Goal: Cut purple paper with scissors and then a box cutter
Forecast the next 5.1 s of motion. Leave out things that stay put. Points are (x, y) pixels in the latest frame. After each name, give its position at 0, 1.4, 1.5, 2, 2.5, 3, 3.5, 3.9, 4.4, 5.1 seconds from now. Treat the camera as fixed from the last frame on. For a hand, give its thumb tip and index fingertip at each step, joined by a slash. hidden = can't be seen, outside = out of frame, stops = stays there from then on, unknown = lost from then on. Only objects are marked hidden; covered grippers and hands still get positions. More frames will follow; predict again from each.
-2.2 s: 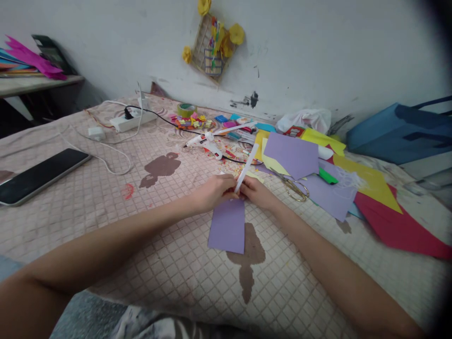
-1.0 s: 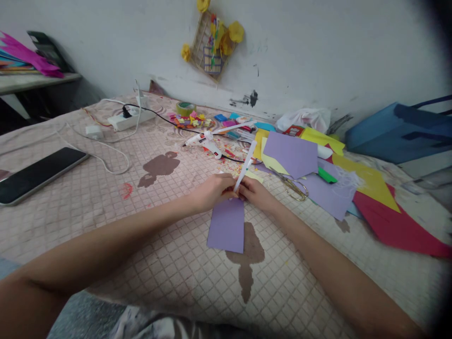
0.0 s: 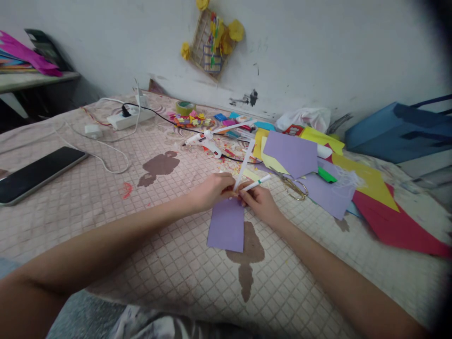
white marker with green band and orange tip: (254, 185) (255, 196) (255, 196) (254, 198) (257, 199) (251, 205) (246, 211) (249, 208) (254, 199) (249, 172)
right hand: (240, 191)/(239, 194) (241, 200)/(238, 203) (240, 200)/(238, 203) (239, 201)/(236, 201) (241, 202)/(239, 202) (237, 205)/(233, 203) (235, 208)/(229, 205) (235, 208)/(231, 205) (240, 201)/(238, 202) (234, 185)/(237, 187)

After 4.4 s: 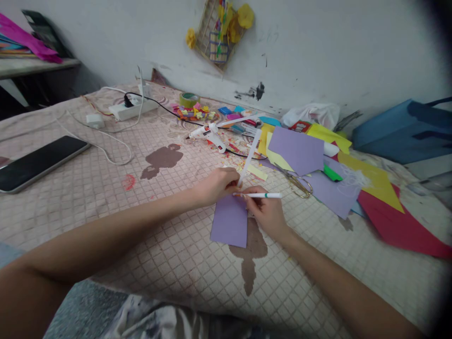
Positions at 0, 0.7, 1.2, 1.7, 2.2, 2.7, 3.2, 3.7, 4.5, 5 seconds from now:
white marker with green band and orange tip: (259, 195) (254, 168) (247, 164) (241, 163) (235, 161) (231, 160) (226, 161) (221, 162) (276, 186) (263, 190)
right hand: (244, 197)/(243, 197) (239, 180)/(241, 182) (235, 180)/(235, 183) (232, 181)/(234, 184) (229, 182)/(230, 185) (229, 184)/(232, 186) (232, 186)/(239, 183) (231, 185)/(233, 181) (256, 187)/(257, 190) (246, 194)/(246, 194)

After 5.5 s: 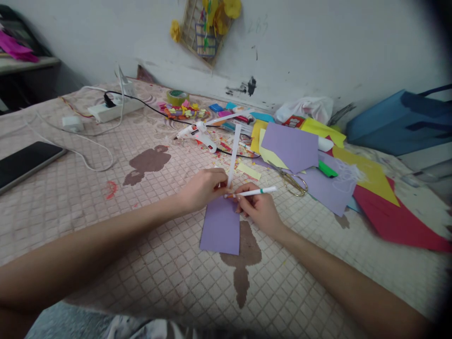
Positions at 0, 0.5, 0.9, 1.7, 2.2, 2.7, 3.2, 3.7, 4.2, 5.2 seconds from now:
white marker with green band and orange tip: (254, 192) (265, 190) (271, 196) (246, 210) (269, 215) (248, 212) (252, 209) (270, 198) (262, 195) (245, 217)
right hand: (236, 196)/(236, 198) (244, 192)/(244, 193) (253, 192)/(247, 188) (232, 206)/(227, 204) (254, 208)/(247, 202) (237, 216)/(232, 202) (243, 211)/(237, 198) (248, 198)/(247, 199) (241, 198)/(241, 201) (229, 222)/(231, 201)

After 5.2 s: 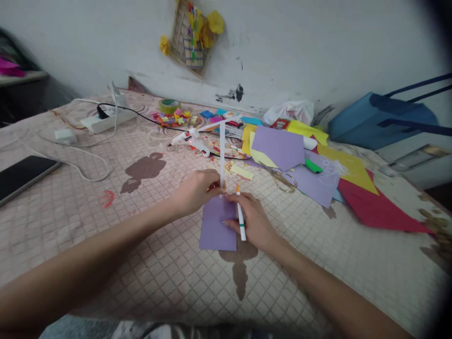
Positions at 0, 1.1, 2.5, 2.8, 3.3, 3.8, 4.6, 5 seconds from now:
white marker with green band and orange tip: (240, 215) (240, 214) (248, 183) (245, 180) (237, 172) (230, 168) (224, 169) (225, 169)
translucent hot glue stick: (222, 156) (226, 163) (231, 165) (232, 164) (232, 164) stops
left hand: (223, 190)/(222, 193) (225, 197)/(223, 199) stops
right hand: (226, 221)/(227, 201) (225, 220)/(226, 201) (234, 187)/(234, 193) (231, 185)/(233, 190) (224, 184)/(227, 187) (217, 181)/(221, 184) (214, 186)/(218, 188) (215, 186)/(219, 188)

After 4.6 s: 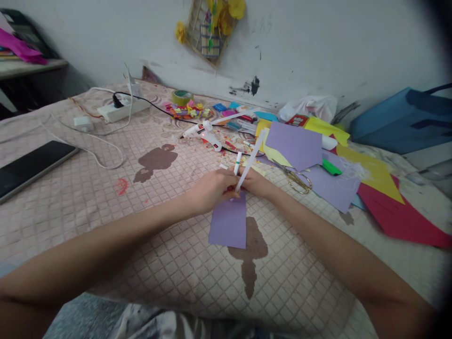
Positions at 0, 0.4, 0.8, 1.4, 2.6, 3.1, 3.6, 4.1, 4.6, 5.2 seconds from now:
white marker with green band and orange tip: (237, 165) (238, 164) (244, 167) (252, 172) (261, 197) (260, 205) (259, 210) (251, 222) (240, 229) (274, 190)
right hand: (226, 181)/(230, 183) (227, 181)/(231, 184) (231, 179)/(232, 183) (238, 180)/(238, 186) (246, 199)/(243, 201) (246, 204)/(242, 205) (243, 208)/(238, 208) (238, 214)/(233, 213) (233, 217)/(227, 215) (261, 190)/(259, 196)

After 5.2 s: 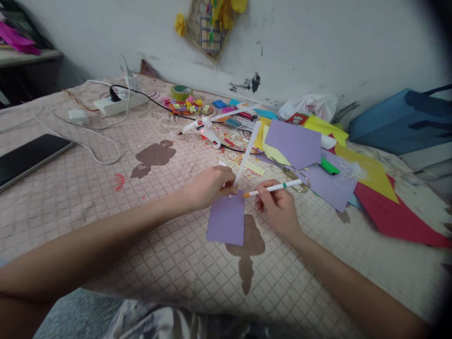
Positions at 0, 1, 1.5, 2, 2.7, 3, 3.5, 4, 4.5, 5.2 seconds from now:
white marker with green band and orange tip: (273, 187) (251, 168) (249, 167) (243, 168) (232, 162) (242, 165) (259, 201) (251, 202) stops
translucent hot glue stick: (246, 154) (249, 155) (249, 156) (249, 156) (247, 154) (246, 155) (243, 157) (224, 137) (227, 154) (234, 159)
left hand: (235, 191)/(233, 193) (237, 193)/(234, 193) (236, 193)/(235, 193) (236, 192)/(237, 193) (235, 193)/(237, 192) (236, 193)/(234, 193) (236, 192)/(232, 193) (235, 182)/(232, 183) (230, 194)/(229, 195) (232, 196)/(232, 198)
right hand: (260, 187)/(258, 193) (236, 175)/(238, 183) (235, 176)/(237, 184) (232, 177)/(232, 181) (225, 183)/(229, 186) (233, 169)/(235, 173) (243, 204)/(242, 189) (236, 214)/(238, 194) stops

